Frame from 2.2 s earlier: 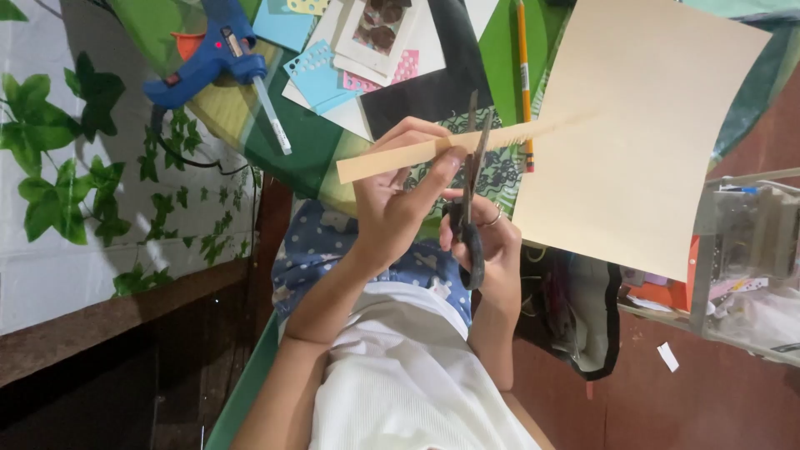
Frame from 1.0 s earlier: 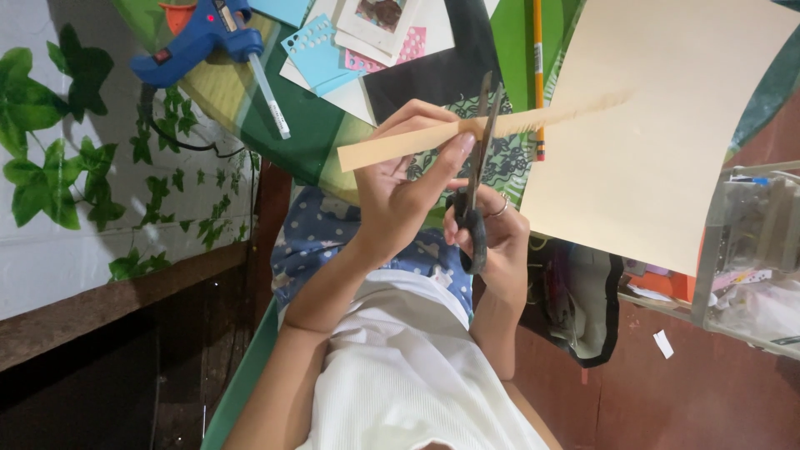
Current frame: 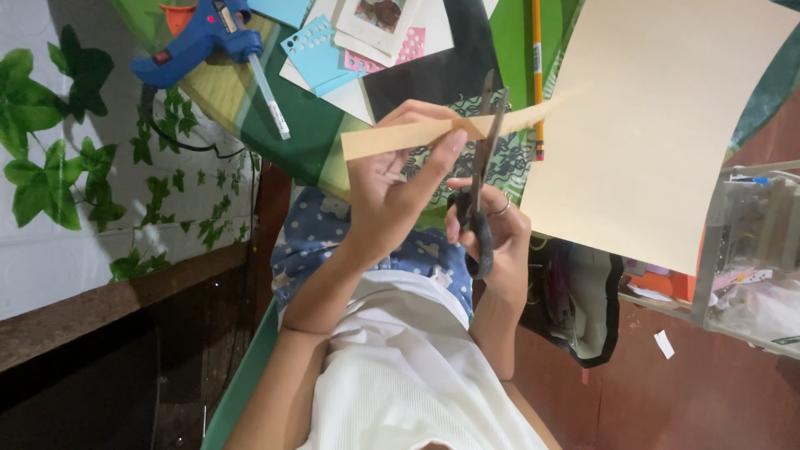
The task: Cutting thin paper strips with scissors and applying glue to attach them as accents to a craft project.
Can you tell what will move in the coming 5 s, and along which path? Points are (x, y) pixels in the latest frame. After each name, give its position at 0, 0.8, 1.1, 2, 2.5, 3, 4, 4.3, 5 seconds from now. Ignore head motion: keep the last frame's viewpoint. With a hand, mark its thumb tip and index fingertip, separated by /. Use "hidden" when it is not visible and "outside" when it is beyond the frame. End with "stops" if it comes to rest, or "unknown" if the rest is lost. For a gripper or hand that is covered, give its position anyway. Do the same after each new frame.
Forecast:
long fringed tan paper strip: (475, 127) (483, 129) (486, 130) (483, 128) (484, 126) (488, 127) (484, 131) (492, 128) (492, 129)

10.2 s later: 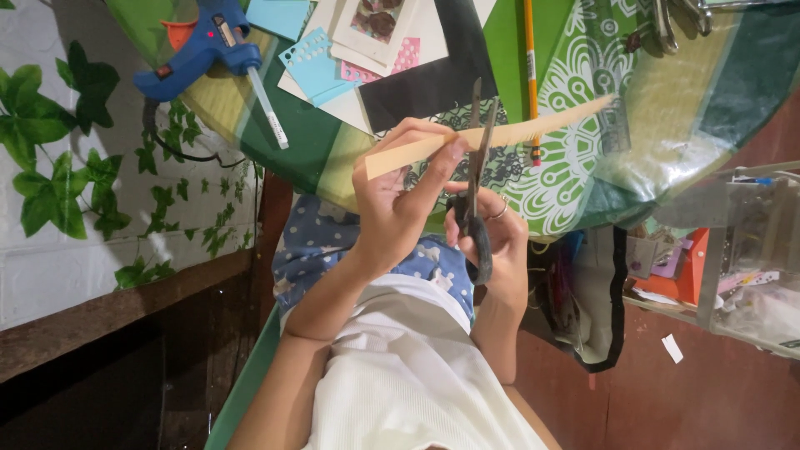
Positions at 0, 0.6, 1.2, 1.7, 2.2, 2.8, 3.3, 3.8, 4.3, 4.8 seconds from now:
black-handled scissors: (472, 198) (472, 198) (472, 197) (473, 200) (470, 197) (470, 199) (464, 195) (456, 191) (446, 184) (451, 182)
long fringed tan paper strip: (494, 135) (492, 135) (497, 135) (500, 135) (500, 134) (501, 135) (489, 132) (466, 122) (455, 113) (461, 103)
left hand: (467, 146)/(471, 149) (465, 147)/(468, 151) (469, 152)/(471, 153) (462, 149)/(462, 152) (460, 144)/(459, 150) (465, 145)/(462, 150) (452, 141)/(452, 147) (430, 132)/(437, 136) (415, 124)/(416, 128) (430, 109)/(427, 122)
right hand: (452, 244)/(448, 185) (452, 243)/(449, 186) (450, 240)/(449, 188) (452, 247)/(449, 185) (448, 242)/(447, 188) (450, 246)/(446, 187) (445, 240)/(444, 189) (452, 242)/(435, 191) (451, 233)/(427, 191) (437, 228)/(427, 185)

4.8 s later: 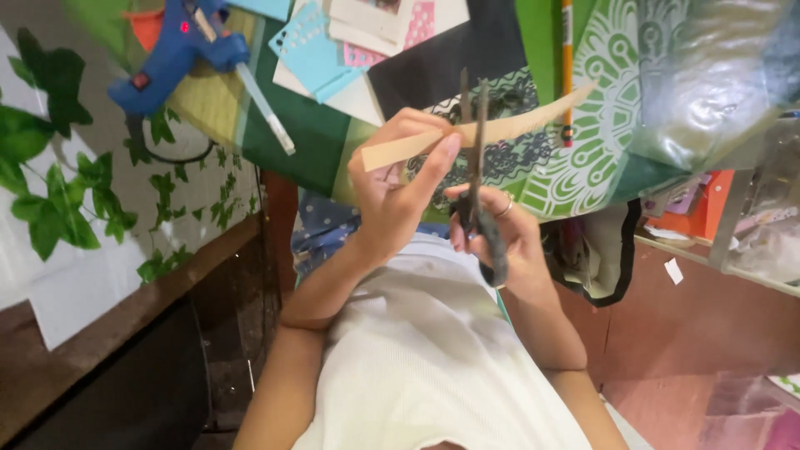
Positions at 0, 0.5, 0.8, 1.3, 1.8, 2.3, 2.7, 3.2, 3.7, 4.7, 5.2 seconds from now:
black-handled scissors: (476, 191) (479, 191) (480, 186) (480, 185) (491, 204) (491, 223) (489, 229) (490, 231) (490, 224) stops
long fringed tan paper strip: (494, 130) (514, 118) (512, 114) (514, 111) (517, 137) (516, 178) (517, 189) (517, 190) (509, 186) (517, 183) (516, 183)
left hand: (459, 138)/(456, 151) (472, 122)/(468, 135) (469, 119)/(465, 135) (472, 117)/(470, 134) (482, 144)/(478, 160) (483, 185)/(479, 198) (481, 195)/(482, 205) (486, 199)/(481, 211) (474, 197)/(473, 202) (471, 194)/(467, 210) (471, 195)/(469, 208)
right hand: (465, 246)/(450, 190) (463, 236)/(453, 184) (468, 234)/(455, 181) (466, 232)/(457, 181) (478, 251)/(467, 198) (480, 272)/(467, 215) (474, 270)/(468, 221) (475, 278)/(466, 223) (478, 266)/(469, 220) stops

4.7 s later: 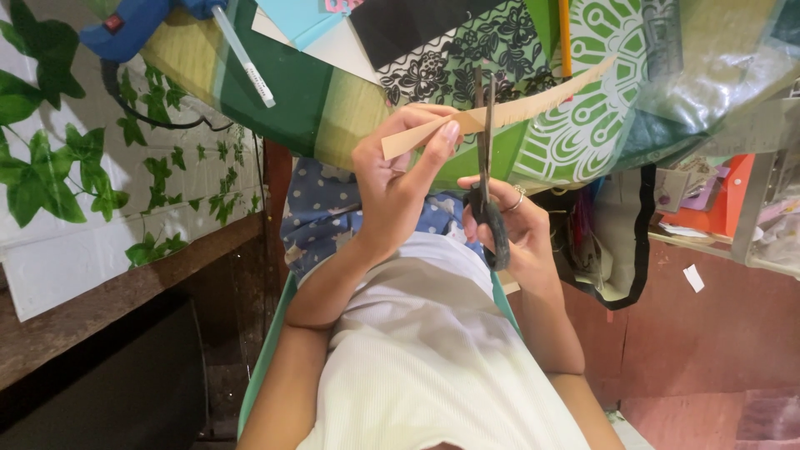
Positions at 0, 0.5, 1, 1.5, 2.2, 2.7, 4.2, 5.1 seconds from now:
black-handled scissors: (485, 181) (484, 180) (481, 180) (483, 181) (483, 181) (482, 181) (623, 175) (460, 184)
long fringed tan paper strip: (506, 112) (505, 112) (501, 111) (504, 110) (499, 113) (501, 114) (447, 60) (477, 102)
left hand: (455, 127)/(453, 149) (456, 127)/(454, 146) (454, 125)/(453, 141) (455, 126)/(454, 140) (462, 127)/(460, 143) (461, 127)/(460, 143) (396, 75)/(404, 76) (443, 114)/(434, 130)
right hand: (473, 230)/(461, 183) (470, 226)/(462, 180) (466, 227)/(458, 181) (473, 235)/(460, 180) (470, 227)/(462, 180) (469, 230)/(461, 180) (591, 217)/(623, 165) (454, 226)/(444, 188)

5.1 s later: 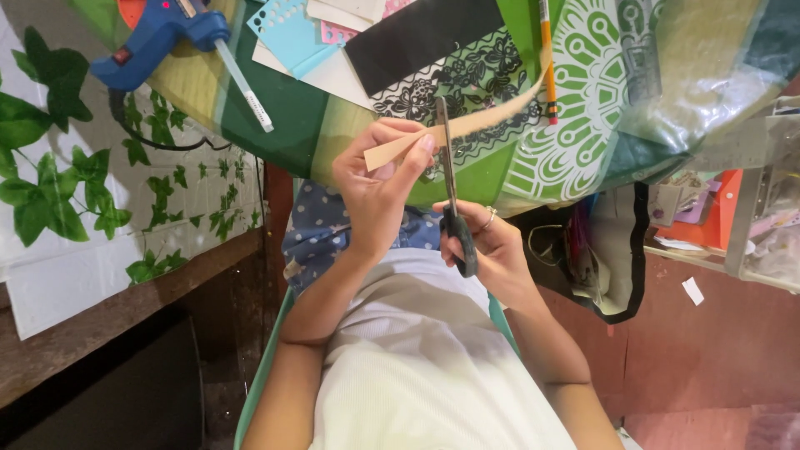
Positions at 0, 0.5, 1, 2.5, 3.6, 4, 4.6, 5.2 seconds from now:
black-handled scissors: (452, 202) (527, 251) (655, 103) (652, 42) stops
long fringed tan paper strip: (469, 124) (471, 85) (471, 85) (453, 115) (392, 126) (389, 129) (382, 121) (450, 146)
short plain tan paper piece: hidden (375, 2) outside stops
orange and white glue stick: hidden hidden hidden hidden hidden hidden (613, 18) (490, 162)
left hand: (434, 137)/(426, 152) (408, 18)/outside unknown
right hand: (447, 243)/(438, 206) (534, 257)/(515, 226) (649, 152)/(684, 123) (493, 99)/(495, 86) unknown

